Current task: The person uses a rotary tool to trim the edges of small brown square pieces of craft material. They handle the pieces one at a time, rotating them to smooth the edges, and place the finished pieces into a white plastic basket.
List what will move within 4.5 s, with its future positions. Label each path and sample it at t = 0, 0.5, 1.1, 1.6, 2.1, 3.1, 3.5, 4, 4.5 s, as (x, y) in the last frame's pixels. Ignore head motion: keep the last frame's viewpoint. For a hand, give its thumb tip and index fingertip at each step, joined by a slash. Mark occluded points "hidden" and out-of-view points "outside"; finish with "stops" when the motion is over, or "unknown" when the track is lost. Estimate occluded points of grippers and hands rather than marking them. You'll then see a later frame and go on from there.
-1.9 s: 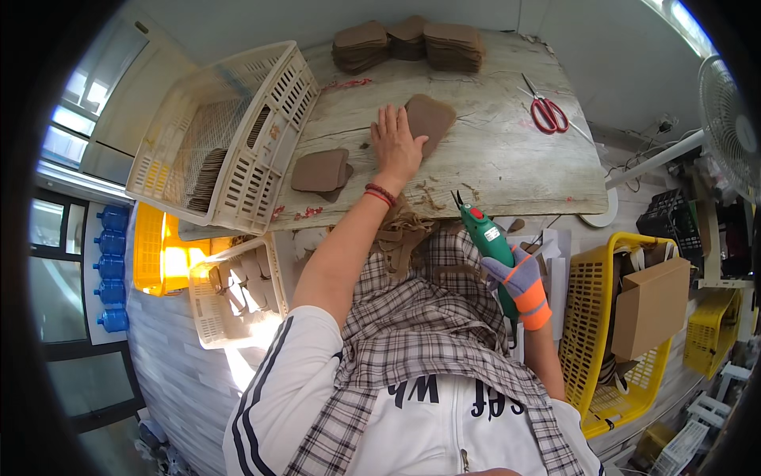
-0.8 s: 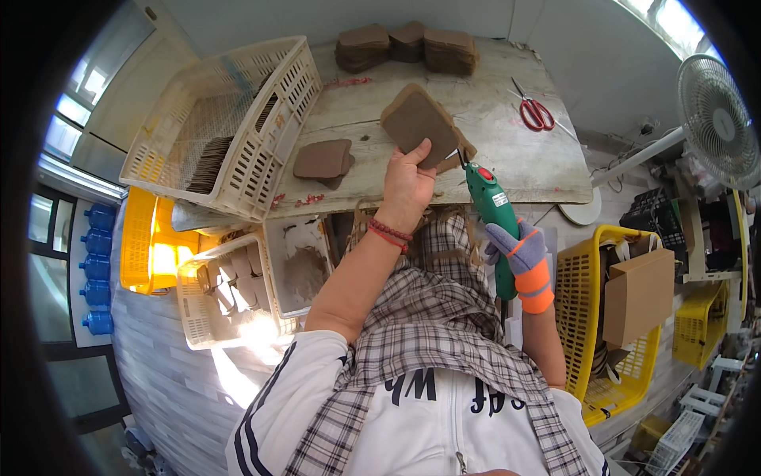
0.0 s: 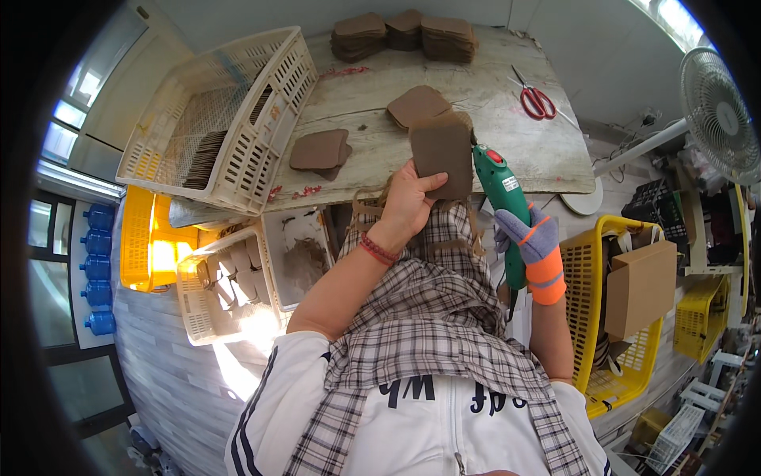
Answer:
green electric cutter: (504, 194) (501, 224) (485, 215) (482, 223) (472, 226) (462, 206) (466, 208) (496, 216) (494, 217)
brown square piece: (442, 158) (418, 183) (423, 205) (398, 191) (405, 208) (401, 210) (376, 160) (319, 146) (319, 146)
left hand: (444, 174)/(444, 155) (406, 195)/(419, 171) (412, 212)/(427, 189) (390, 180)/(387, 168) (405, 197)/(412, 158) (397, 196)/(403, 159) (357, 161)/(352, 153) (335, 122)/(329, 108) (413, 117)/(400, 102)
right hand: (498, 213)/(502, 213) (500, 249)/(505, 234) (481, 240)/(487, 230) (483, 247)/(485, 235) (472, 252)/(480, 236) (458, 227)/(461, 215) (461, 232)/(468, 224) (490, 234)/(496, 228) (487, 233)/(493, 231)

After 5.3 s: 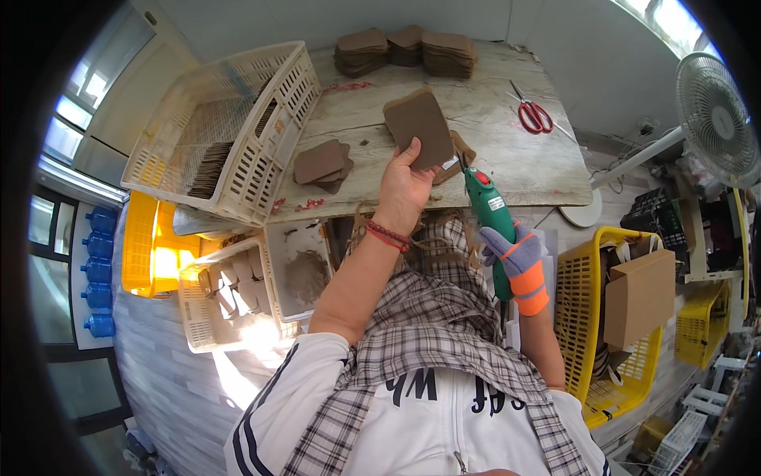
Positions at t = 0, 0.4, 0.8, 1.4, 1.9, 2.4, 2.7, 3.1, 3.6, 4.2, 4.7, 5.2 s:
green electric cutter: (491, 211) (495, 214) (496, 215) (505, 213) (515, 226) (500, 244) (497, 242) (490, 248) (480, 256) (468, 257) (465, 278) (475, 280)
brown square piece: (420, 129) (424, 134) (427, 139) (451, 163) (447, 184) (436, 213) (434, 223) (408, 213) (408, 224) (414, 252) (404, 271) (401, 242)
left hand: (419, 140)/(413, 131) (428, 146)/(421, 134) (428, 151)/(422, 138) (451, 178)/(447, 158) (438, 194)/(441, 177) (424, 219)/(436, 204) (421, 225)/(431, 212) (403, 201)/(401, 189) (405, 212)/(413, 184) (418, 242)/(437, 194) (389, 256)/(392, 223) (397, 238)/(400, 222)
right hand: (484, 231)/(490, 227) (486, 236)/(493, 230) (485, 241)/(494, 235) (493, 238)/(503, 228) (506, 252)/(515, 242) (493, 270)/(502, 254) (489, 266)/(498, 253) (487, 273)/(494, 260) (480, 283)/(487, 268) (466, 282)/(473, 266) (462, 303)/(472, 283) (468, 306)/(481, 283)

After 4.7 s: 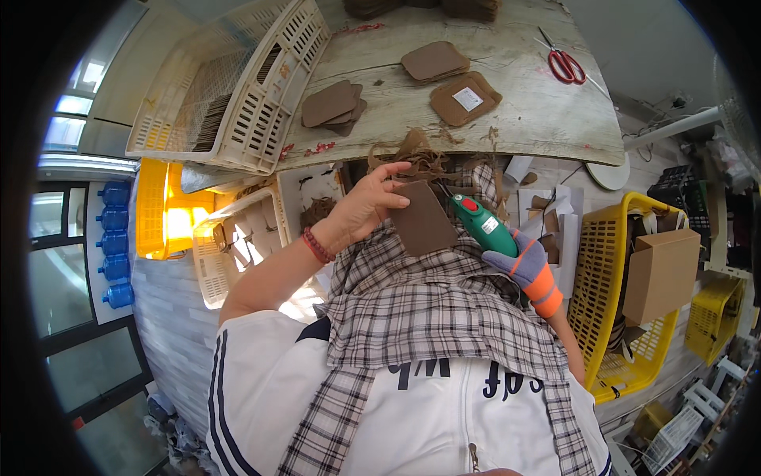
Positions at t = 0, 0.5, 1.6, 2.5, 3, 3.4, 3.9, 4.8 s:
green electric cutter: (487, 230) (498, 233) (499, 242) (489, 245) (511, 218) (512, 219) (511, 214) (506, 175)
brown square piece: (421, 218) (419, 186) (425, 206) (401, 217) (335, 107) (324, 102) stops
brown square piece: (433, 59) (433, 59) (433, 59) (433, 59) (433, 59) (433, 59) (438, 62) (412, 71)
left hand: (405, 202)/(409, 166) (414, 182)/(417, 165) (428, 200)/(435, 190) (410, 220)/(423, 206) (323, 103)/(319, 91) (313, 97)/(296, 76) (423, 72)/(411, 54) (400, 80)/(396, 80)
right hand: (483, 257)/(495, 235) (489, 261)/(504, 236) (491, 276)/(512, 240) (485, 277)/(502, 238) (503, 250)/(517, 226) (505, 245)/(519, 227) (502, 237)/(516, 221) (496, 195)/(508, 189)

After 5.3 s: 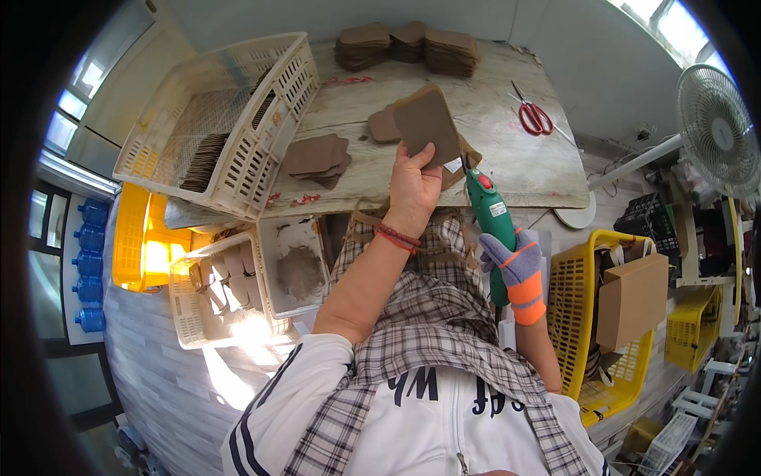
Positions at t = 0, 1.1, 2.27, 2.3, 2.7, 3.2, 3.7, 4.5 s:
green electric cutter: (492, 214) (514, 217) (484, 245) (483, 247) (476, 253) (465, 258) (463, 285) (475, 280)
brown square piece: (426, 127) (450, 177) (404, 210) (403, 211) (404, 222) (411, 253) (404, 273) (410, 256)
left hand: (428, 143)/(417, 128) (440, 192)/(440, 165) (396, 194)/(393, 180) (396, 194)/(393, 180) (402, 206)/(402, 194) (415, 245)/(428, 209) (394, 263)/(393, 230) (407, 252)/(414, 240)
right hand: (482, 237)/(489, 232) (506, 241)/(514, 234) (483, 272)/(489, 262) (482, 274)/(489, 263) (477, 279)/(483, 268) (465, 284)/(474, 271) (462, 311)/(472, 293) (469, 308)/(482, 285)

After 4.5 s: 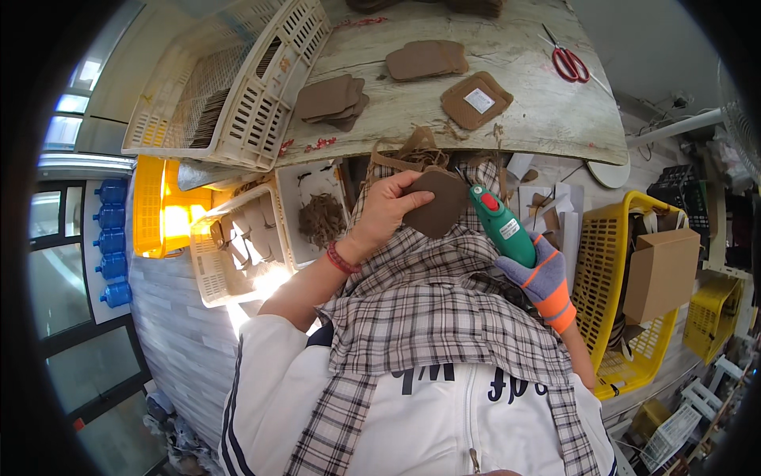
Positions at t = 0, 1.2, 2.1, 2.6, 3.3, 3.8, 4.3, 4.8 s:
green electric cutter: (505, 231) (488, 234) (523, 216) (530, 205) (516, 157) (525, 155) (542, 161) (530, 187)
brown square piece: (434, 201) (407, 215) (323, 91) stops
brown square piece with white label: (477, 101) (477, 101) (477, 101) (481, 97) (426, 67) (454, 91) (467, 115) (458, 149)
left hand: (430, 197)/(438, 183) (412, 205)/(428, 191) (412, 97)/(407, 85) (465, 101)/(457, 86) (428, 75)/(427, 67) (458, 99)/(454, 87) (465, 129)/(468, 117) (448, 158)/(457, 146)
right hand: (497, 261)/(513, 237) (490, 269)/(503, 233) (513, 241)/(527, 228) (519, 227)/(530, 218) (507, 181)/(514, 178) (512, 179)/(522, 175) (533, 188)/(539, 179) (522, 214)/(531, 197)

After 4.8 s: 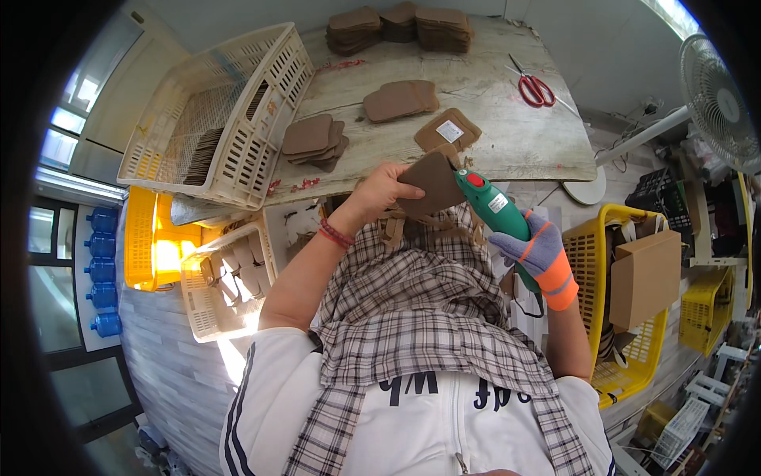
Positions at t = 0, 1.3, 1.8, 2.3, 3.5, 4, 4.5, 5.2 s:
green electric cutter: (498, 213) (474, 226) (457, 216) (486, 219) (483, 213) (497, 224) (507, 229) (489, 198)
brown square piece with white label: (430, 183) (402, 203) (406, 220) (312, 133) (374, 181) (310, 129) stops
brown square piece with white label: (448, 132) (448, 132) (448, 132) (448, 132) (448, 132) (448, 132) (461, 124) (394, 106)
left hand: (422, 192)/(430, 180) (397, 191)/(399, 182) (406, 209)/(424, 165) (300, 121)/(300, 114) (375, 160)/(382, 130) (299, 122)/(291, 112) (439, 149)/(438, 128) (409, 125)/(406, 114)
right hand: (491, 238)/(500, 222) (475, 254)/(484, 240) (458, 241)/(464, 227) (483, 243)/(488, 233) (478, 240)/(488, 225) (492, 246)/(499, 240) (502, 249)/(507, 244) (479, 220)/(488, 213)

